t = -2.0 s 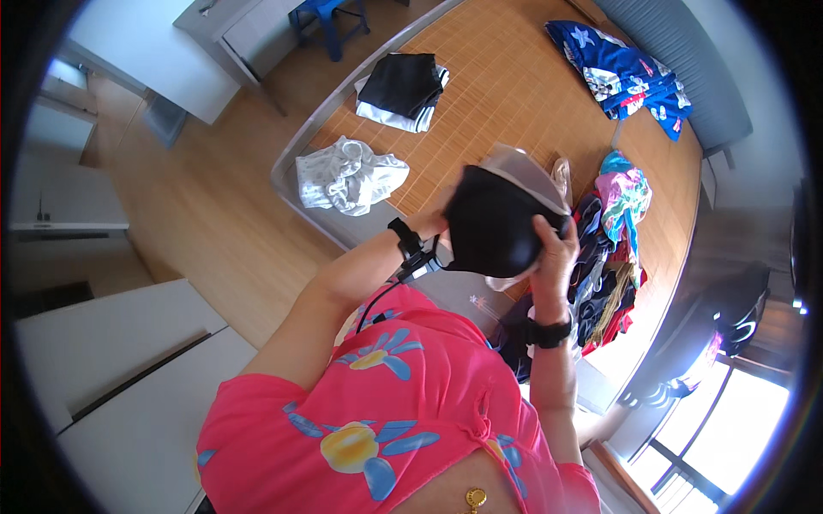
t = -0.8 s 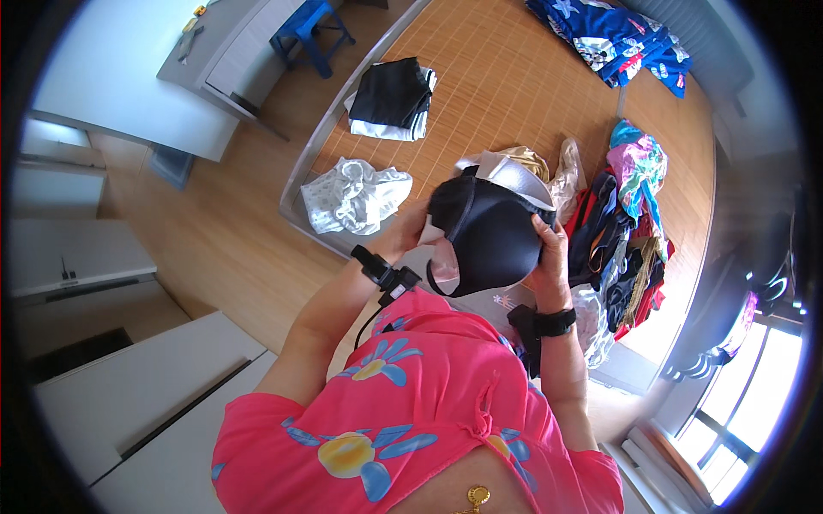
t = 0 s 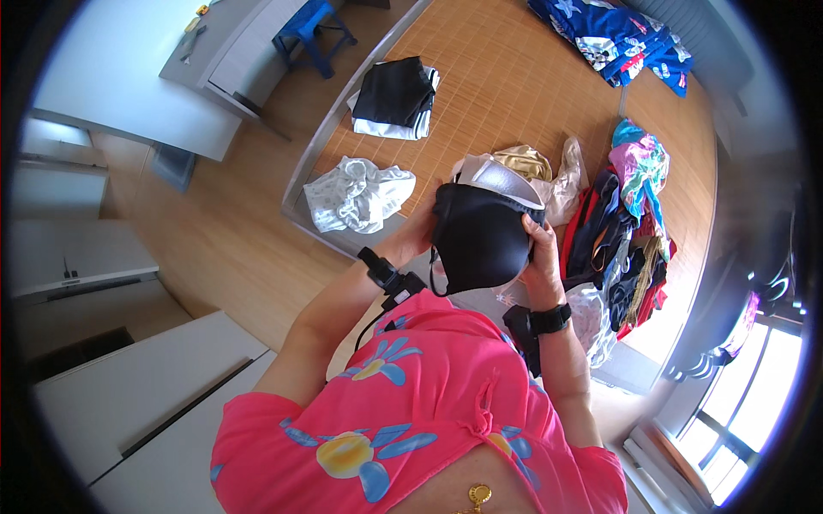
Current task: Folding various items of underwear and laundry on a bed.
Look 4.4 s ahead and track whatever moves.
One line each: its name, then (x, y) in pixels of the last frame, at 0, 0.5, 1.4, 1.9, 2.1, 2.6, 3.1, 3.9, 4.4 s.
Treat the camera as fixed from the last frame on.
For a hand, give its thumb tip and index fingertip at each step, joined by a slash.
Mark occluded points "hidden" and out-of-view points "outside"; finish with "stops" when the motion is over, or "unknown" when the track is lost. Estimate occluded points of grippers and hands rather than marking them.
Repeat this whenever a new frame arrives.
black and pale pink bras bundle: (485, 227) (494, 233) (500, 253) (487, 256) (474, 237) (463, 229) (457, 266) (441, 242) (522, 92)
left hand: (439, 187)/(463, 194) (488, 225)/(475, 189) (499, 259)/(498, 229) (462, 243)/(477, 224) (450, 244)/(457, 212) (429, 245)/(448, 200) (460, 275)/(445, 266) (403, 225)/(403, 213) (369, 226)/(369, 221)
right hand: (526, 219)/(519, 204) (510, 226)/(525, 200) (499, 240)/(516, 217) (541, 227)/(541, 217) (531, 242)/(526, 240) (502, 258)/(479, 246) (468, 279)/(484, 241) (459, 235)/(473, 222) (518, 113)/(533, 117)

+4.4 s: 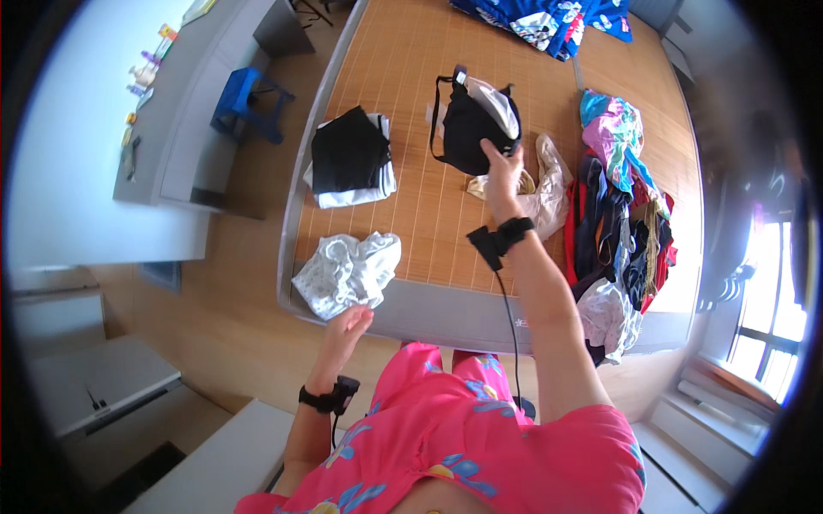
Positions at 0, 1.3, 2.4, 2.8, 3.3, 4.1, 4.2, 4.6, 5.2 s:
black and pale pink bras bundle: (477, 125) (442, 210) stops
pink embroidered panties: (547, 195) (526, 247) (588, 313) (622, 365) (587, 358) (586, 376) (605, 368) (628, 349) (556, 344)
left hand: (368, 324)/(367, 316) (431, 325)/(429, 314) (497, 314)/(493, 263) (522, 288)/(520, 261) outside/(469, 3) unknown
right hand: (478, 142)/(495, 138) (494, 297)/(494, 295) (569, 271)/(568, 248) (649, 281)/(654, 253) (732, 197)/(738, 138) (735, 166)/(739, 157) (740, 174)/(737, 170) (739, 211)/(737, 214) (685, 213)/(681, 210)

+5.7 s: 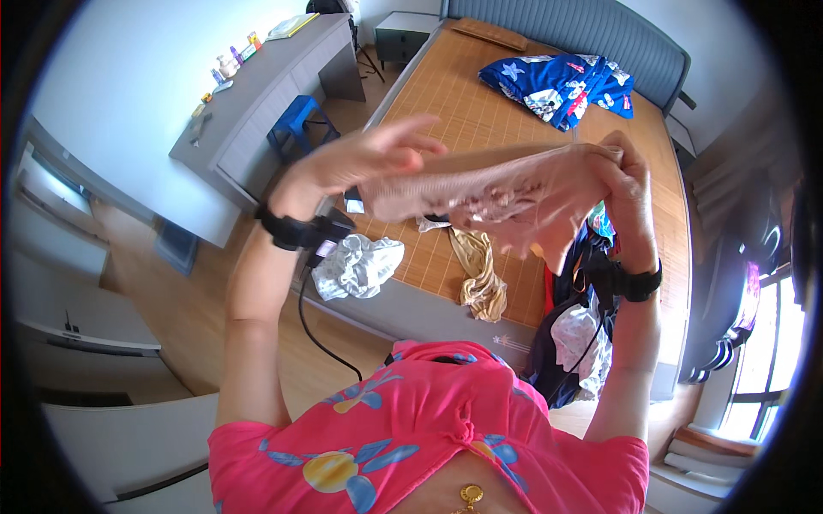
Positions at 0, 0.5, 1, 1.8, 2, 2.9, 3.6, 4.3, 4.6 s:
pink embroidered panties: (502, 197) (488, 243) (499, 224) (487, 275) (487, 254) (481, 237) (447, 329) (431, 277) (433, 274)
left hand: (426, 166)/(440, 138) (482, 212)/(467, 218) (459, 213)/(458, 205) (479, 269)/(461, 255) (471, 221)/(463, 207) (470, 232)/(477, 224) (422, 299)/(425, 300) (408, 284)/(402, 276) (418, 287)/(423, 267)
right hand: (590, 155)/(590, 153) (549, 185)/(556, 187) (540, 203)/(540, 198) (523, 247)/(527, 237) (531, 227)/(534, 213) (542, 217)/(504, 210) (464, 312)/(461, 315) (446, 299)/(447, 303) (457, 298)/(462, 295)

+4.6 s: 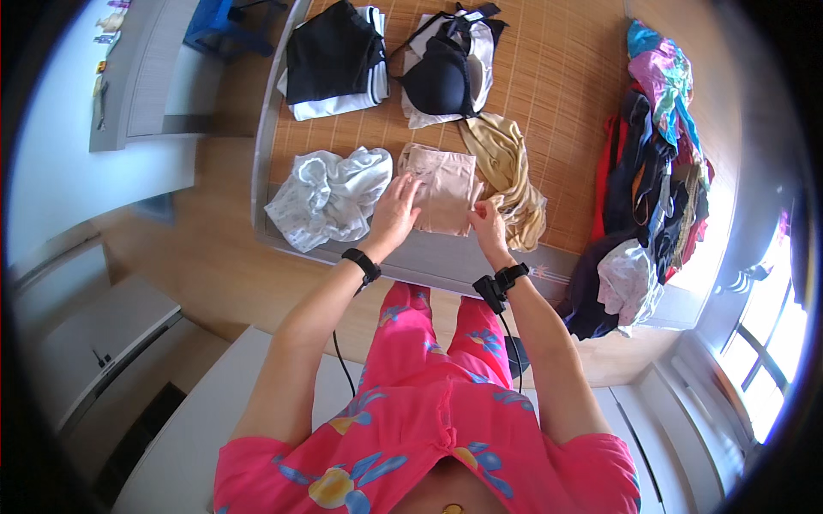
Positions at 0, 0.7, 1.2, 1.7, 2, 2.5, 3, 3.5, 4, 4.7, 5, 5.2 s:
pink embroidered panties: (440, 189) (446, 212) stops
golden yellow panties: (509, 177) (518, 176) (639, 335) (663, 406) (649, 403) (620, 424) (690, 396) (641, 427) (669, 375) (640, 386) (673, 457) (678, 476)
left hand: (421, 213)/(424, 184) (450, 216)/(453, 191) (645, 337)/(664, 268) (698, 391)/(692, 368) (683, 403)/(691, 375) (691, 424)/(667, 394) (694, 455)/(772, 366) (653, 467)/(726, 377) (686, 379)/(734, 319) (695, 382)/(700, 321) unknown
right hand: (477, 213)/(483, 207) (509, 221)/(517, 213) (668, 319)/(651, 289) (695, 418)/(720, 344) (714, 373)/(723, 371) (710, 383)/(717, 376) (694, 405)/(688, 377) (701, 397)/(718, 368) (700, 372)/(743, 335) (714, 356)/(714, 330) (710, 317)/(722, 260) (647, 318)/(658, 240)

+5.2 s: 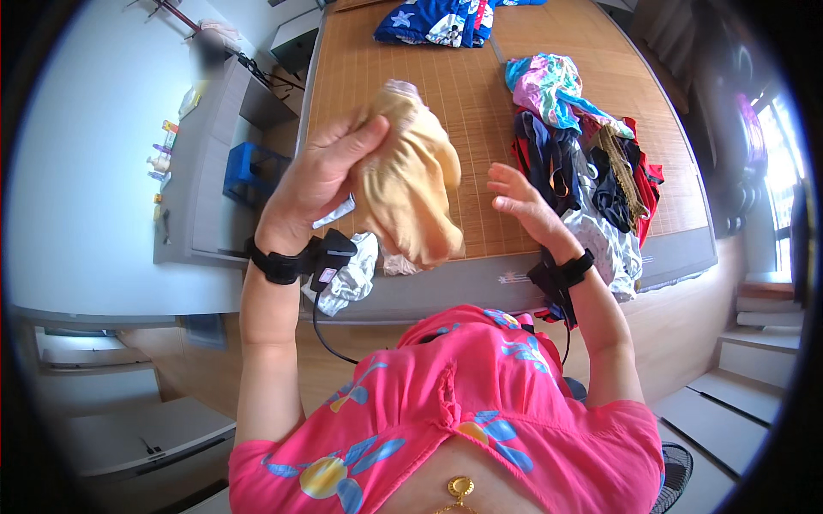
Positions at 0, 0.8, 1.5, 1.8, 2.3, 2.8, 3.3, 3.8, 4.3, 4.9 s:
golden yellow panties: (408, 176) (386, 176) (489, 118) (511, 118) (439, 137) (425, 159) (444, 176) (420, 154) (420, 174) (422, 181)
left hand: (367, 114)/(398, 108) (286, 130)/(305, 123) (490, 197)/(481, 131) (446, 163)/(444, 145) (342, 127)/(347, 120) (335, 159)/(346, 132) (336, 187)/(330, 178) (309, 148)/(299, 156) (319, 163)/(314, 157) (372, 165)/(381, 172)
right hand: (493, 203)/(492, 169) (525, 153)/(504, 135) (525, 72)/(495, 2) (565, 33)/(566, 16) (577, 62)/(571, 52) (562, 97)/(556, 93) (580, 116)/(571, 114) (577, 126)/(573, 121) (562, 128)/(555, 124) (476, 135)/(470, 136)

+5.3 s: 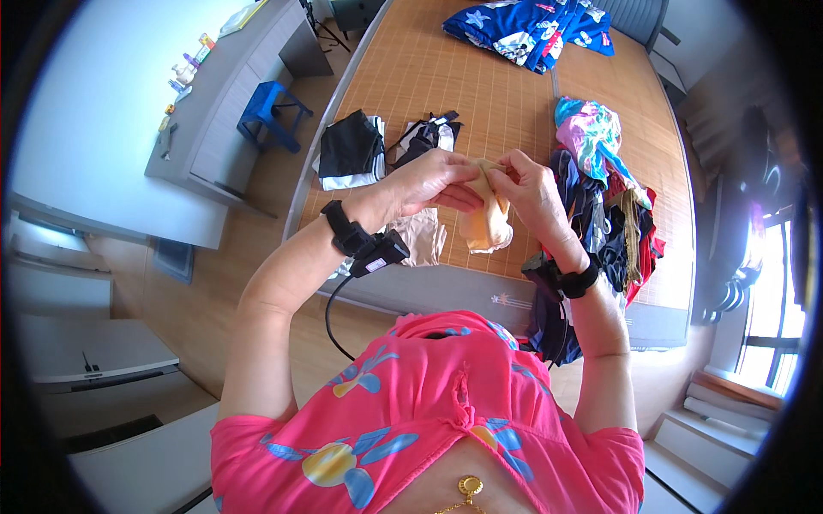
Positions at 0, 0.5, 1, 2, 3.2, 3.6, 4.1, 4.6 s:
golden yellow panties: (486, 212) (469, 219) (512, 223) (511, 219) (475, 247) (477, 252) (479, 245) (422, 226)
left hand: (478, 167)/(482, 182) (478, 177)/(483, 181) (486, 219)/(488, 203) (478, 196)/(482, 192) (457, 235)/(454, 220) (465, 255)/(448, 238) (472, 246)/(471, 244) (405, 233)/(403, 226)
right hand: (493, 173)/(500, 171) (493, 198)/(493, 182) (553, 199)/(548, 181) (552, 214)/(550, 206) (514, 252)/(518, 244) (485, 278)/(486, 286) (486, 271)/(484, 268) (433, 260)/(429, 261)

